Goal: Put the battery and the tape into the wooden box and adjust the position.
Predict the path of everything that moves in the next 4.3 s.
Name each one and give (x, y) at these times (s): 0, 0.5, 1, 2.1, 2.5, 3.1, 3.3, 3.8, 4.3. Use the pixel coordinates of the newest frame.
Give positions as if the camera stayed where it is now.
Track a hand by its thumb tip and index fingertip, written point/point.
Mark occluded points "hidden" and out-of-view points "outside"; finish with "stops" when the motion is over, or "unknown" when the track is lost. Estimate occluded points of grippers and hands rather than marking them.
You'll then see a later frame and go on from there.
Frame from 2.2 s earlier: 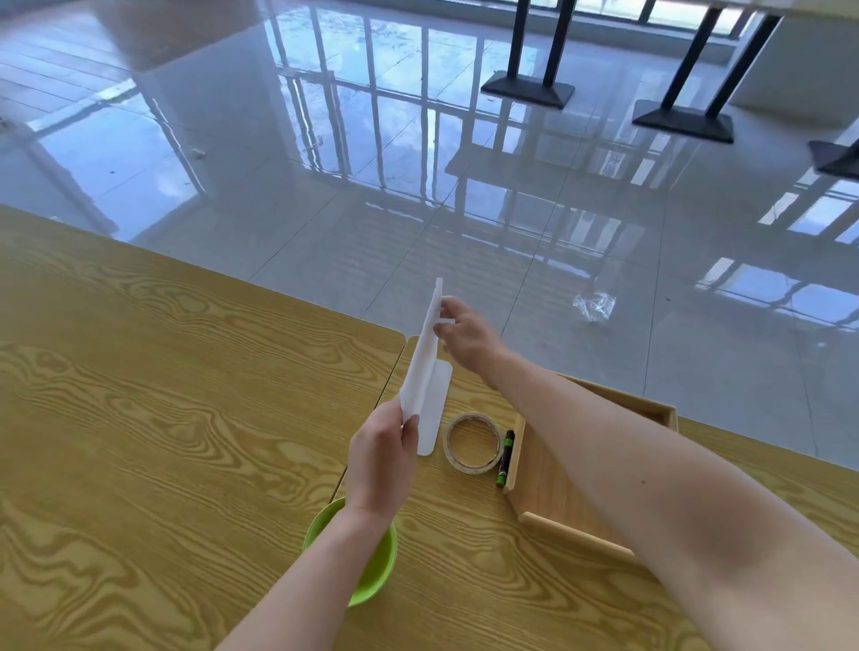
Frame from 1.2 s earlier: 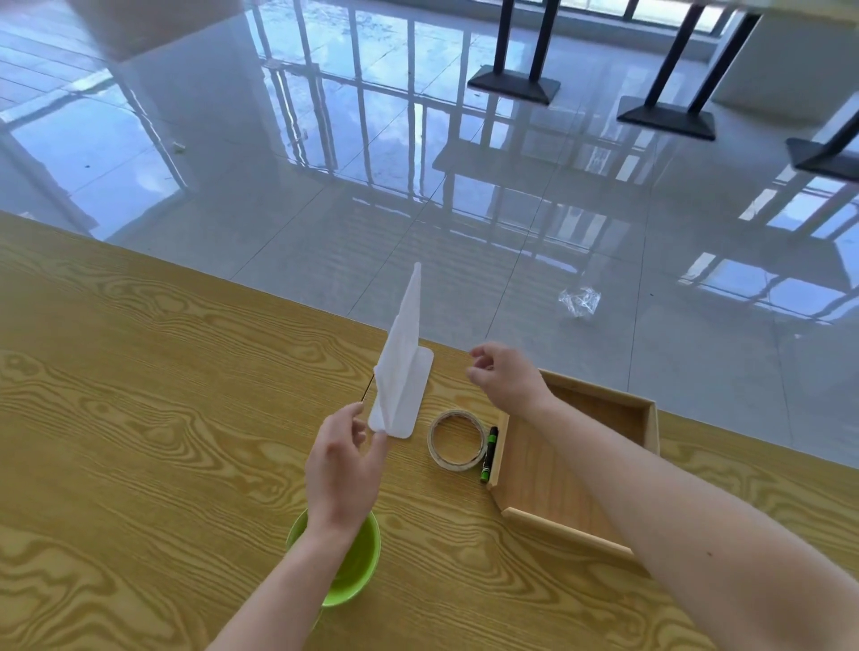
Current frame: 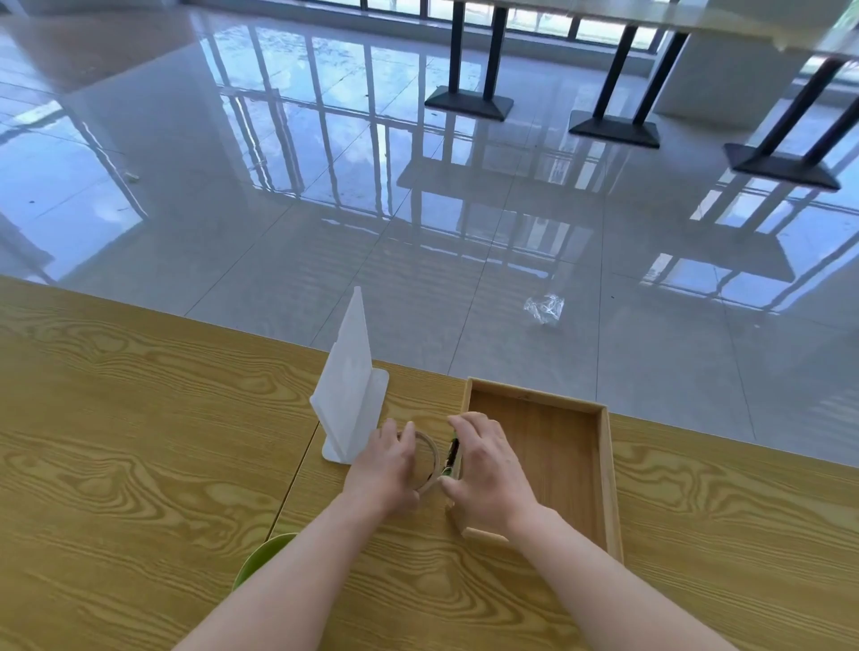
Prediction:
green and black battery pack: (451, 456) (483, 420) (479, 411) (409, 397) stops
roll of tape: (420, 462) (426, 452) (447, 447) (512, 424) (513, 423) (442, 407) stops
wooden box: (540, 470) (540, 470) (540, 470) (528, 476) (526, 475) (526, 472) (526, 471) (516, 467) (479, 456)
left hand: (422, 488)/(410, 414) (436, 480)/(410, 408) (457, 477)/(432, 402) (457, 472)/(461, 427) (456, 472)/(463, 435) (458, 472)/(459, 429) (454, 476)/(455, 431) (444, 477)/(444, 432) (405, 452)/(393, 442)
right hand: (439, 478)/(449, 416) (474, 443)/(490, 392) (487, 434)/(491, 399) (535, 427)/(543, 416) (536, 433)/(546, 414) (603, 462)/(607, 439) (634, 479)/(648, 459) (601, 504)/(609, 487) (557, 488)/(565, 469)

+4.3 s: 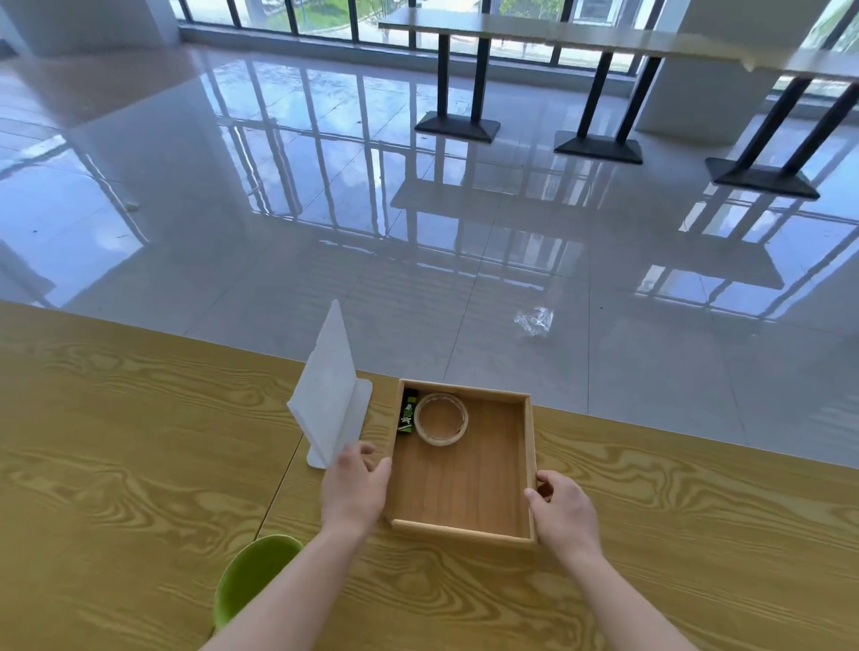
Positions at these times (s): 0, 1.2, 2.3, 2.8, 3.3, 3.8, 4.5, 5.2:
wooden box: (462, 462) (449, 453) (443, 456) (440, 453) (440, 453) (439, 452) (432, 443) (432, 443)
left hand: (384, 455)/(373, 446) (321, 429)/(309, 428) (378, 489)/(362, 472) (373, 490)/(360, 474) (375, 491)/(360, 470) (385, 493)/(364, 451) (429, 536)/(422, 465) outside/(641, 607)
right hand: (531, 487)/(540, 470) (510, 481)/(519, 465) (503, 487)/(511, 473) (499, 482)/(508, 467) (498, 482)/(508, 467) (498, 478)/(509, 460) (507, 531)/(519, 493) outside

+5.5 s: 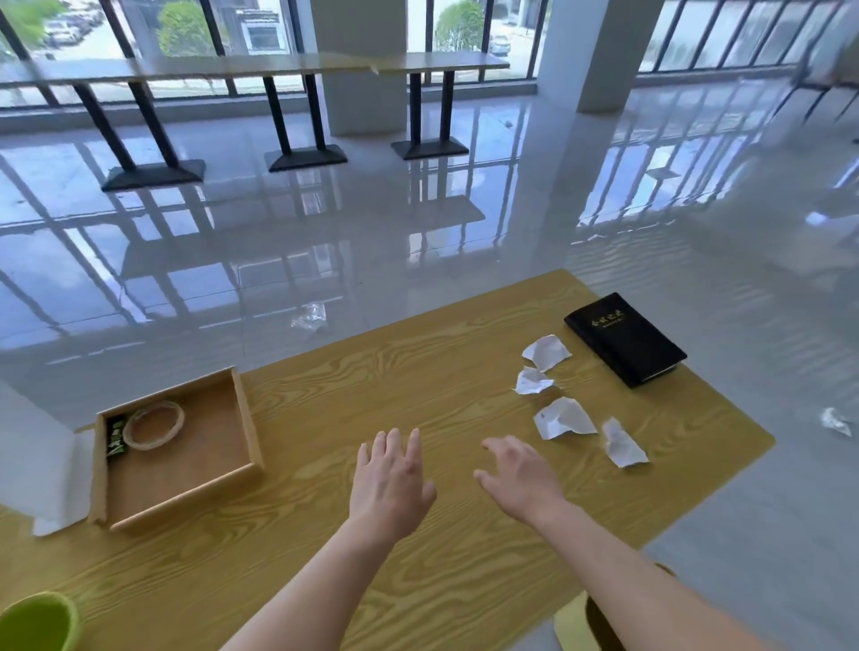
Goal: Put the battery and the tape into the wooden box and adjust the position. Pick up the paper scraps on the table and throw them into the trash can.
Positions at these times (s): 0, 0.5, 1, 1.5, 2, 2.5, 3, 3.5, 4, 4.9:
white paper scrap: (564, 419) (564, 419) (568, 423) (567, 433) (674, 514) (696, 602) (651, 642) (643, 606) hidden hidden
white paper scrap: (623, 444) (623, 444) (608, 431) (616, 446) (727, 508) (734, 593) (672, 634) (648, 627) hidden hidden
left hand: (432, 477)/(413, 423) (558, 450)/(546, 430) (558, 434)/(558, 424) (553, 434)/(548, 442) (671, 519)/(669, 531) (691, 595)/(687, 606) (644, 636)/(641, 643) (638, 634)/(636, 631) (669, 617)/(667, 621) (795, 566)/(788, 540)
right hand: (474, 467)/(484, 439) (611, 443)/(611, 429) (598, 438)/(613, 421) (626, 460)/(623, 461) (742, 532)/(740, 535) (753, 613)/(742, 611) (690, 642)/(679, 640) (669, 630)/(662, 627) (711, 627)/(700, 615) (854, 563)/(838, 537)

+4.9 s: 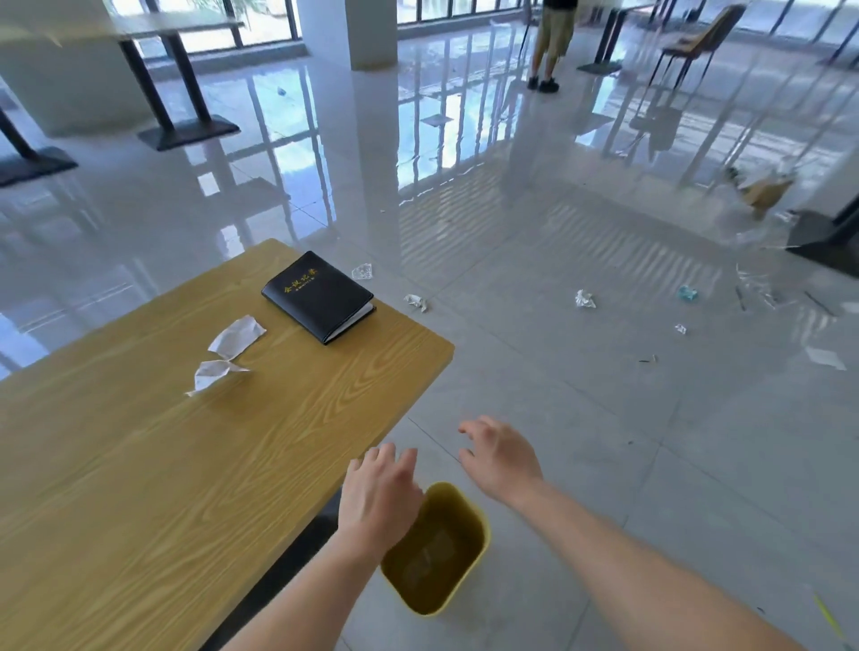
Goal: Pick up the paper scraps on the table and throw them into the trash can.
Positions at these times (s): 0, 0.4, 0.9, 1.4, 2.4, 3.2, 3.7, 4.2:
white paper scrap: (215, 375) (215, 375) (215, 375) (219, 374) (216, 399) (373, 438) (421, 552) (422, 570)
white paper scrap: (238, 337) (238, 337) (238, 337) (231, 338) (263, 365) (422, 413) (466, 514) (455, 543)
left hand: (411, 469)/(415, 445) (317, 460)/(317, 433) (194, 433)/(191, 419) (194, 380)/(189, 366) (168, 429)/(174, 417) (348, 452)/(352, 454) (419, 547)/(420, 543) (411, 568)/(414, 568)
right hand: (462, 442)/(459, 423) (385, 413)/(381, 393) (260, 386)/(261, 372) (221, 337)/(225, 330) (274, 359)/(256, 358) (438, 416)/(427, 418) (476, 509)/(474, 518) (466, 539)/(459, 541)

